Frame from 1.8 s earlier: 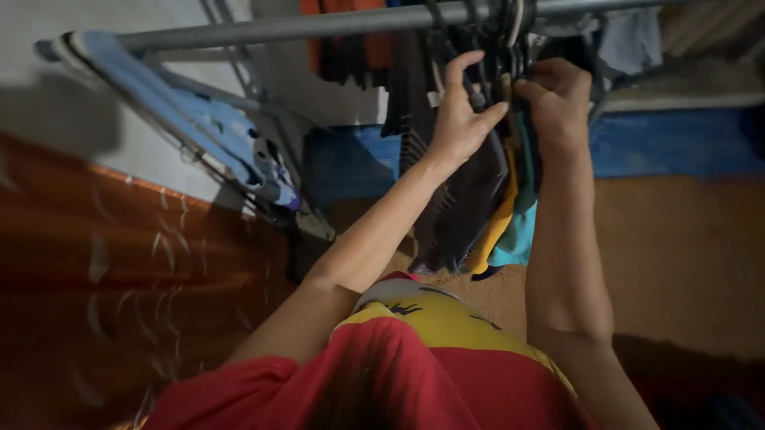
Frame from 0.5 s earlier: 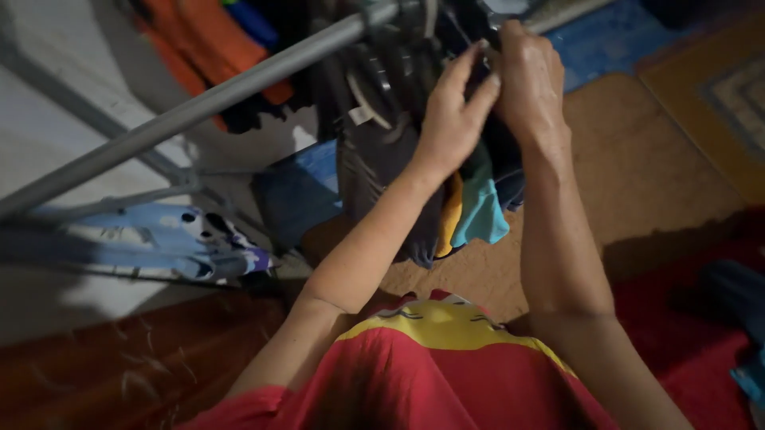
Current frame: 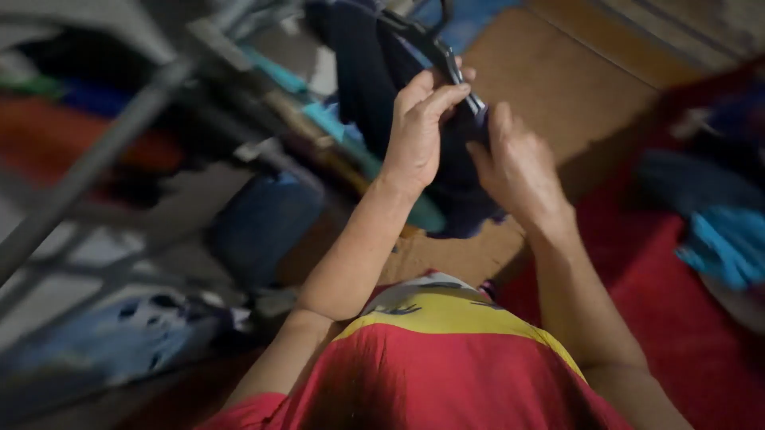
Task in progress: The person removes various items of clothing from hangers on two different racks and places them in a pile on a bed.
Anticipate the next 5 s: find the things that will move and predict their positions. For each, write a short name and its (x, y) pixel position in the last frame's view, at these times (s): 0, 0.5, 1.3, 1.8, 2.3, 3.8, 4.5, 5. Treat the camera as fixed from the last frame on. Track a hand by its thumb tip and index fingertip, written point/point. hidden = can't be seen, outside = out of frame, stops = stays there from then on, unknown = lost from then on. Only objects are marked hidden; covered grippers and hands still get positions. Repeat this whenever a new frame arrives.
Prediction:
navy T-shirt on hanger: (400, 119) (546, 128) outside outside outside outside outside hidden
brown and teal shirts on hangers: (329, 131) (329, 131) (329, 131) (329, 131) (329, 131) (377, 116) (551, 135) outside
left hand: (461, 87)/(463, 63) (718, 195)/(723, 126) outside (617, 224)/(636, 186) (423, 183)/(424, 149) (397, 106)/(400, 104) (685, 180)/(672, 107) outside
right hand: (470, 145)/(489, 117) (694, 143)/(705, 142) outside (619, 205)/(644, 199) (443, 150)/(445, 131) (393, 132)/(398, 112) (662, 165)/(670, 164) outside

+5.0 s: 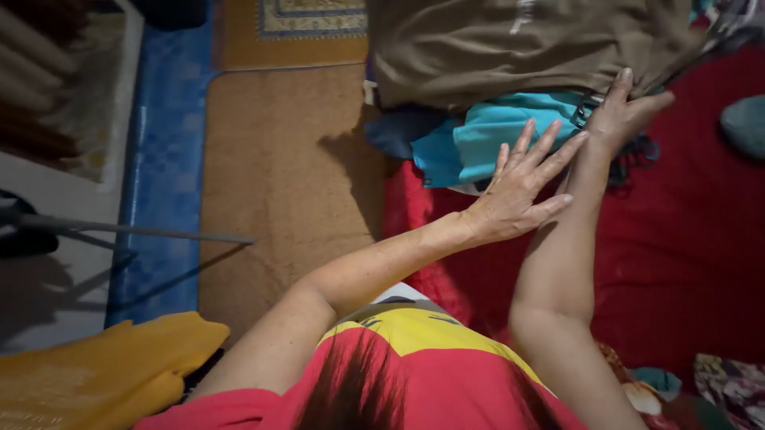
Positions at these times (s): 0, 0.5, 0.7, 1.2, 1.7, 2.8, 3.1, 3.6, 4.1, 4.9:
brown and teal shirts on hangers: (520, 60) (504, 86) stops
striped gray and yellow shirts on hangers: (102, 376) (102, 376) (102, 376) (102, 376) (102, 376) (84, 353) (111, 359) (101, 385) (110, 370) (107, 314)
left hand: (568, 202)/(578, 138) (509, 191)/(511, 141) (450, 200)/(443, 151) (243, 268)/(215, 241) outside outside outside outside outside (75, 331)/(78, 311)
right hand: (618, 78)/(668, 86) (496, 147)/(497, 142) (426, 181)/(430, 163) (256, 257)/(248, 246) outside (6, 408)/outside outside outside outside (100, 344)/(53, 320)

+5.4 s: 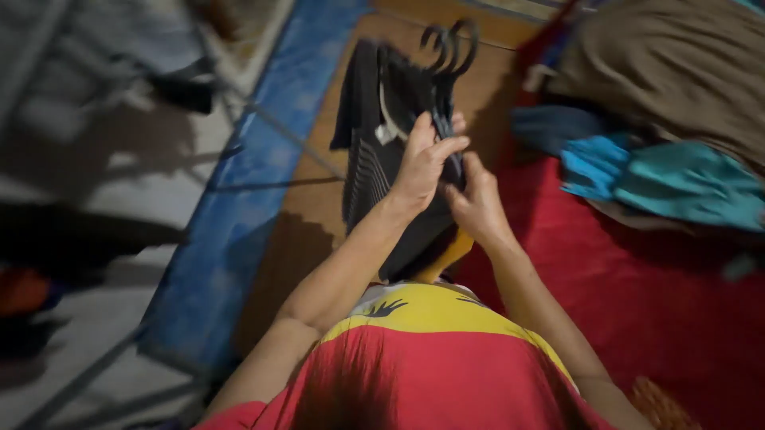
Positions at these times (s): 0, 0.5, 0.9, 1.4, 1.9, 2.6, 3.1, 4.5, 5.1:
striped gray and yellow shirts on hangers: (400, 167) (669, 96) (707, 117) stops
dark garment on black hanger: (84, 239) (84, 239) (84, 239) (84, 239) (84, 239) (84, 239) (84, 239) (140, 166) (150, 142)
blue garment on green hanger: outside outside outside outside outside outside outside (43, 192) (71, 186)
left hand: (464, 140)/(457, 112) (759, 230)/outside (750, 237)/outside (641, 235)/(638, 223) (449, 269)/(453, 250) (234, 314)/(247, 292) (169, 252)/(164, 238) (17, 168)/outside (40, 147)/outside
right hand: (445, 185)/(453, 163) outside outside (554, 227)/(546, 204) (426, 240)/(413, 234) (271, 297)/(267, 296) (198, 268)/(182, 262) (39, 138)/(37, 125) (47, 126)/(42, 112)

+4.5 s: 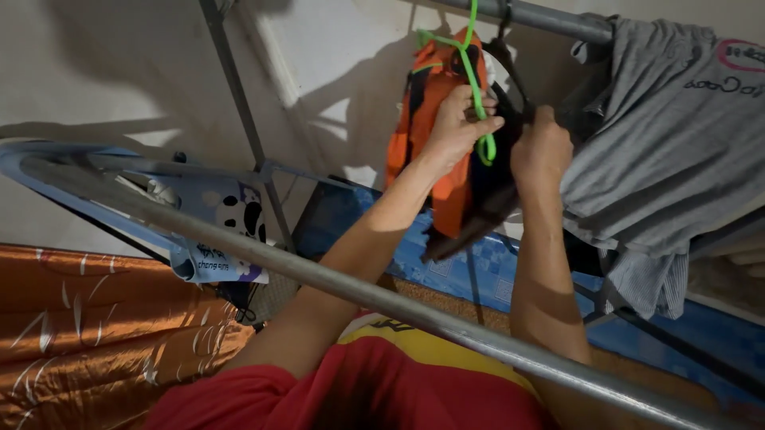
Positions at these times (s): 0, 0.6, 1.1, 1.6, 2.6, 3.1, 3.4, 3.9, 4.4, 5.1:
dark garment on black hanger: (496, 173) (521, 176) (507, 167) (485, 216) (458, 230) (465, 308) outside outside outside outside
orange and white garments: (430, 131) (430, 131) (430, 131) (430, 128) (432, 202) (478, 400) outside outside outside outside
blue garment on green hanger: (482, 137) (504, 161) (489, 116) (401, 198) stops
left hand: (497, 121)/(486, 92) (515, 127)/(507, 86) (506, 159)/(496, 103) (430, 111)/(428, 90) (435, 206)/(445, 204) (477, 386)/(483, 391) outside outside outside outside
right hand: (524, 126)/(534, 122) (537, 129)/(546, 124) (541, 184)/(549, 186) (508, 217)/(512, 222) (466, 250)/(472, 249) (458, 402)/(508, 389) outside unknown

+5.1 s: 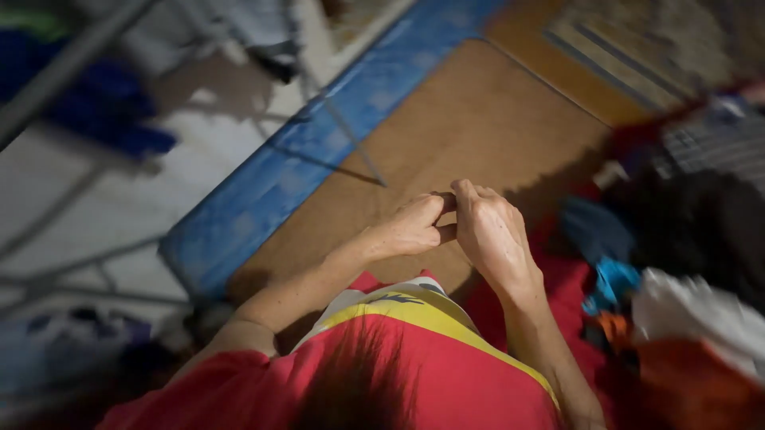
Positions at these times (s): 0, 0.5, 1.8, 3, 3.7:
blue garment on green hanger: (84, 96) (84, 96) (84, 96) (85, 132) (251, 215)
gray printed T-shirt: outside outside outside (135, 84) (276, 230)
left hand: (461, 231)/(470, 210) (296, 198)/(302, 180) outside (92, 99)/(72, 75) (275, 231)/(275, 224)
right hand: (464, 203)/(460, 191) (275, 175)/(273, 172) outside (159, 59)/(152, 36) (302, 213)/(300, 199)

